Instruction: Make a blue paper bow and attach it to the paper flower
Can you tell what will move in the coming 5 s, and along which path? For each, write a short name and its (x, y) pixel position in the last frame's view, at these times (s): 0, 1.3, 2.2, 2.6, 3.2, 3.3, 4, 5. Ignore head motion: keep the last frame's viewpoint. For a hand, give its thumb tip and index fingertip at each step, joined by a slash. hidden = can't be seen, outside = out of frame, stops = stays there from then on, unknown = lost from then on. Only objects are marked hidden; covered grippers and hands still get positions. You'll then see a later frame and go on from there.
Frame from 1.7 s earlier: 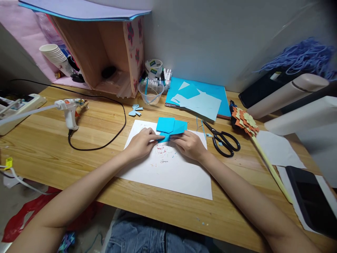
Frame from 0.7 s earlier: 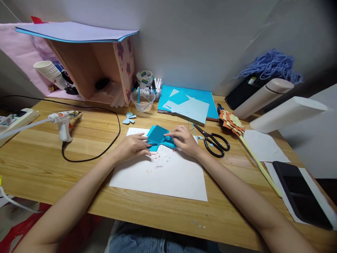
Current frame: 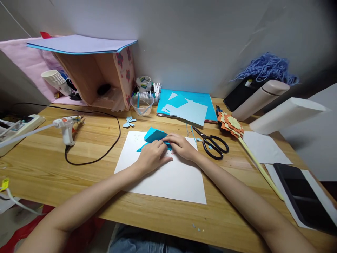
left hand: (172, 159)/(166, 151) (168, 155)/(164, 151) (164, 149)/(163, 152) (164, 147)/(161, 150) (163, 147)/(160, 151) (163, 147)/(160, 151) (163, 148)/(162, 149) (160, 147)/(161, 147)
right hand: (170, 143)/(161, 142) (170, 137)/(169, 137) (173, 148)/(174, 148) (172, 147)/(175, 148) (172, 146)/(175, 148) (172, 146)/(176, 148) (177, 144)/(179, 145) (170, 152)/(163, 151)

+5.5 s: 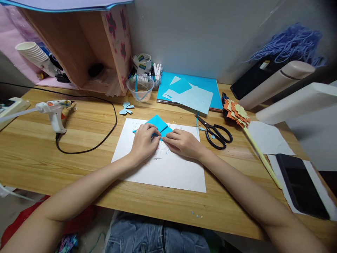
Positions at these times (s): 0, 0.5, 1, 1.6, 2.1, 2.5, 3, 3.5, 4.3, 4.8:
left hand: (159, 136)/(161, 136) (161, 138)/(161, 135) (161, 138)/(162, 137) (164, 144)/(167, 143) (155, 138)/(156, 140) (146, 133)/(150, 137) (147, 133)/(152, 137) (155, 150)/(159, 148) (163, 154)/(158, 148) (159, 144)/(159, 146)
right hand: (168, 144)/(162, 141) (169, 144)/(167, 145) (179, 136)/(181, 141) (173, 132)/(169, 128) (173, 135)/(170, 127) (171, 139)/(171, 134) (181, 123)/(188, 120) (150, 78)/(156, 75) (183, 54)/(173, 91) unknown

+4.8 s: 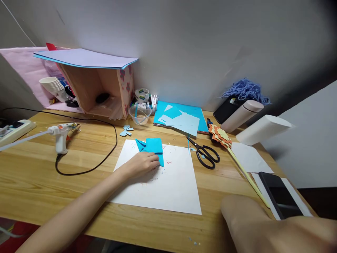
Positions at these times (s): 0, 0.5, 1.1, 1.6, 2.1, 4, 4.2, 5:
folded blue paper bow: (153, 149) (158, 150) (155, 154) (150, 144) (147, 140) (154, 149) stops
left hand: (156, 164)/(156, 167) (146, 163)/(151, 166) (144, 160)/(147, 161) (143, 151)/(145, 148) (142, 151)/(146, 150) (143, 152)/(146, 152) (143, 152)/(146, 153) (145, 157)/(146, 156)

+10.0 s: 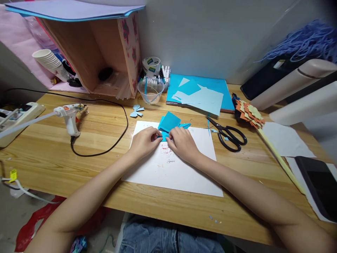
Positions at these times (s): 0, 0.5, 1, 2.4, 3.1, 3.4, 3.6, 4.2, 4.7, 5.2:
folded blue paper bow: (169, 126) (169, 126) (169, 126) (171, 128) (170, 127) (171, 127) (171, 127) (169, 129) (171, 131) (172, 135)
left hand: (161, 139)/(161, 138) (165, 139)/(163, 135) (163, 140)/(163, 135) (156, 140)/(157, 139) (156, 140)/(158, 139) (155, 140)/(158, 139) (155, 140)/(158, 139) (154, 140)/(156, 137) (170, 133)/(169, 129) (168, 134)/(169, 137)
right hand: (168, 137)/(170, 139) (168, 137)/(170, 138) (168, 137)/(170, 139) (172, 146)/(165, 142) (169, 146)/(162, 141) (168, 147)/(163, 144) (173, 145)/(170, 145) (176, 131)/(180, 117) (174, 130)/(174, 125) (176, 130)/(178, 130)

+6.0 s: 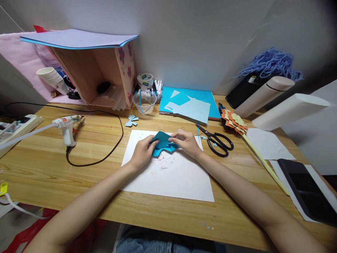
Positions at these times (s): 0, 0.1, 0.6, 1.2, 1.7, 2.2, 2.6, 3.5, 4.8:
folded blue paper bow: (163, 143) (163, 143) (165, 138) (156, 141) (180, 136) (185, 137) (183, 138) (183, 137) (181, 129)
left hand: (158, 141)/(160, 143) (158, 141)/(160, 142) (148, 134)/(164, 156) (159, 140)/(161, 144) (185, 134)/(181, 139) (184, 137)/(182, 141) (187, 139)/(180, 143) (187, 144)/(181, 145) (181, 129)/(178, 135)
right hand: (169, 139)/(170, 140) (169, 139)/(170, 140) (178, 138)/(174, 138) (171, 149)/(168, 139) (191, 135)/(190, 141) (193, 136)/(191, 139) (193, 137)/(191, 139) (194, 137)/(192, 138) (219, 145)/(221, 140)

